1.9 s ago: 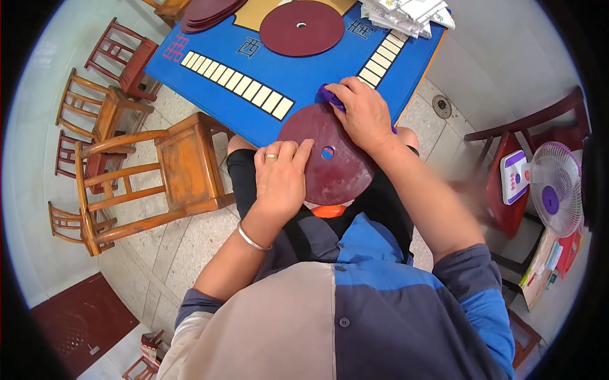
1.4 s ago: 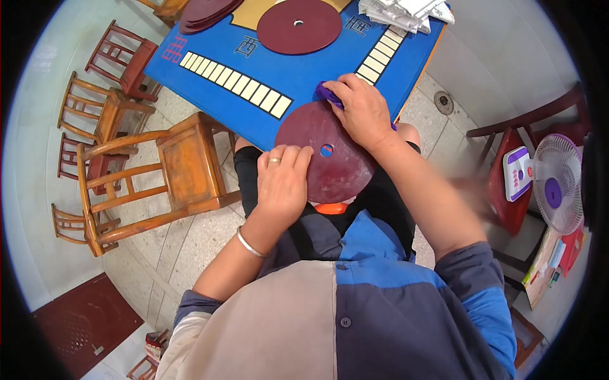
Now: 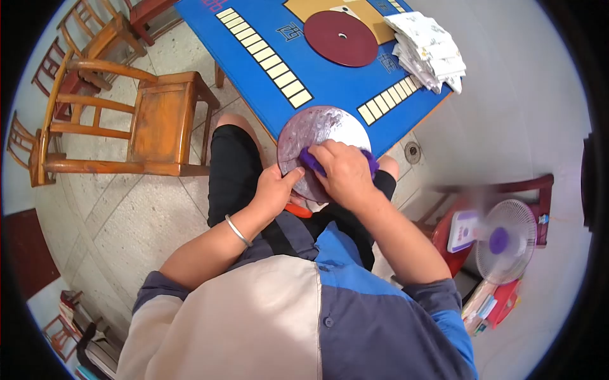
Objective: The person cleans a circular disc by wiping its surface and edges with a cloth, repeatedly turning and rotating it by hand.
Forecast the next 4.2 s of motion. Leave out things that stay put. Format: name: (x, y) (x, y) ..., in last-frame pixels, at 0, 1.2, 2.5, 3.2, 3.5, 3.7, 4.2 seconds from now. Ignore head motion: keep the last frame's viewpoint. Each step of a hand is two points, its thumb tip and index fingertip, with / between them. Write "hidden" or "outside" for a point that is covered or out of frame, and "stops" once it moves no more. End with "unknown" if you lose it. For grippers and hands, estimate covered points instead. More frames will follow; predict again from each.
maroon disc with center hole: (324, 154) (325, 152) (324, 154) (302, 180) (155, 161) (170, 171) (167, 166)
purple cloth: (322, 161) (326, 117) (326, 154) (392, 176) (412, 181) (406, 183) (404, 194)
left hand: (302, 166)/(305, 169) (303, 168)/(305, 170) (302, 167)/(303, 171) (246, 169)/(260, 155) (113, 159)/(140, 132) (125, 161)/(147, 140) (224, 157)/(230, 162)
right hand: (318, 161)/(316, 148) (316, 125)/(315, 113) (307, 150)/(301, 137) (422, 143)/(402, 143) (441, 150)/(427, 144) (439, 151)/(422, 142) (433, 160)/(421, 154)

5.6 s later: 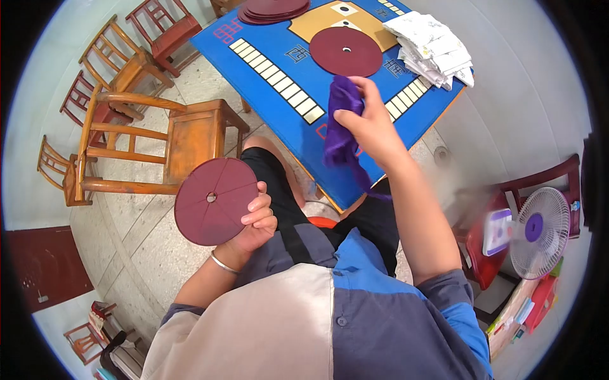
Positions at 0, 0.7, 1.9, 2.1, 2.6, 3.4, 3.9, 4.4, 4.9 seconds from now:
maroon disc with center hole: (214, 199) (284, 155) (341, 167) stops
purple cloth: (344, 123) (396, 206) (424, 192) (373, 147) (345, 161) (344, 157) (340, 153) (331, 134) (329, 132)
left hand: (247, 190)/(260, 183) (317, 161)/(347, 169) (307, 188)/(306, 177) (310, 180)/(298, 173) (323, 178)/(313, 168) stops
right hand: (342, 109)/(343, 85) (404, 194)/(383, 167) (436, 172)/(423, 147) (369, 144)/(368, 122) (355, 158)/(340, 145) (349, 161)/(345, 147) (343, 151)/(339, 143) (335, 137)/(331, 129) (337, 139)/(332, 126)

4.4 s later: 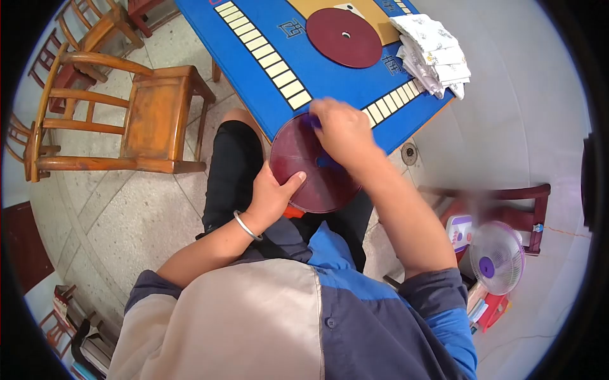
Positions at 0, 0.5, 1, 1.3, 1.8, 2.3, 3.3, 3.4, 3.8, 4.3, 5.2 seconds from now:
maroon disc with center hole: (320, 161) (319, 161) (320, 161) (320, 159) (320, 161) (319, 161) (318, 160) (318, 159) (318, 159) (320, 159) (309, 131)
purple cloth: (318, 125) (314, 123) (331, 141) (326, 119) (320, 144) (316, 152) (294, 137) (286, 168) (291, 146) (383, 158) (399, 136)
right hand: (322, 130)/(319, 120) (322, 131)/(320, 116) (333, 145)/(335, 131) (331, 123)/(332, 115) (323, 146)/(319, 136) (321, 149)/(316, 138) (293, 146)/(291, 135) (288, 156)/(283, 147) (299, 133)/(298, 130) (408, 136)/(400, 125) (427, 112)/(410, 116)

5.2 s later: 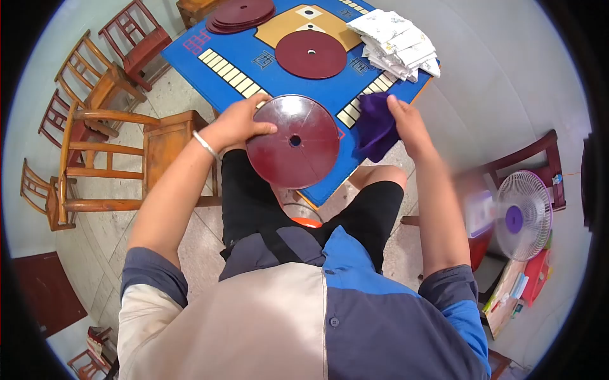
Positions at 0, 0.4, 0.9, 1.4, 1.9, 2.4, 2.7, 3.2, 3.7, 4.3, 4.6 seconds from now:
purple cloth: (376, 125) (361, 117) (357, 116) (338, 125) (341, 120) (343, 119) (341, 116) (339, 114) (338, 113) (335, 120) (336, 113)
left hand: (274, 130)/(269, 106) (297, 106)/(291, 83) (308, 116)/(302, 88) (304, 111)/(300, 89) (304, 111)/(300, 89) (303, 112)/(300, 89) (303, 111)/(299, 89) (295, 107)/(300, 89) stops
right hand: (392, 94)/(382, 104) (361, 134)/(373, 108) (368, 131)/(373, 121) (317, 177)/(312, 164) (333, 162)/(323, 156) (339, 162)/(332, 146) (320, 153)/(320, 149) (315, 151)/(316, 147) (303, 144)/(305, 142) (314, 162)/(315, 160) (315, 145)/(316, 144)

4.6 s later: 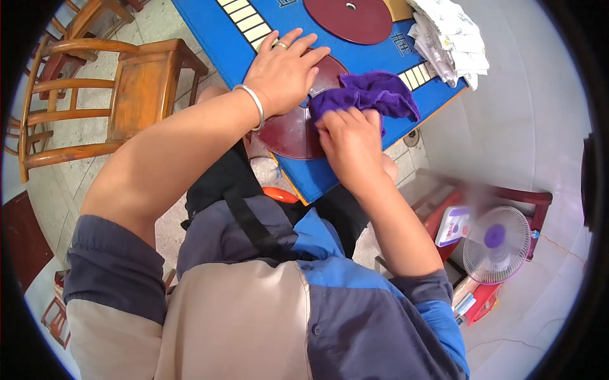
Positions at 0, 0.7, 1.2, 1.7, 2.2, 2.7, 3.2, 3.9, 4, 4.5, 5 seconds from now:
purple cloth: (366, 98) (407, 108) (377, 103) (372, 103) (371, 103) (371, 108) (365, 104) (368, 105) (358, 113) (359, 111) (362, 106)
right hand: (326, 129)/(328, 128) (449, 104)/(449, 91) (344, 151)/(348, 136) (353, 148)/(344, 140) (351, 150)/(344, 137) (343, 169)/(341, 145) (326, 156)/(323, 133) (337, 166)/(336, 141) (307, 186)/(311, 153) (296, 183)/(314, 133) (285, 173)/(308, 123)

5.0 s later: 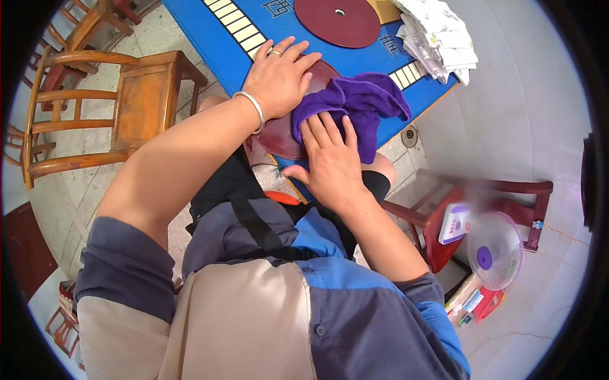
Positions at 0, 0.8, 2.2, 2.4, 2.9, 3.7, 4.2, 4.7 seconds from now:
maroon disc with center hole: (300, 107) (300, 107) hidden (301, 106) (301, 106) (300, 106) (298, 101) (285, 110)
purple cloth: (354, 106) (353, 107) (364, 101) (352, 113) (354, 107) (381, 98) stops
right hand: (284, 173)/(304, 125) (292, 175)/(309, 125) (351, 132)/(347, 127) (307, 181)/(308, 148) (300, 175)/(318, 125) (377, 121)/(373, 112) (373, 120)/(371, 113) (372, 120)/(369, 113)

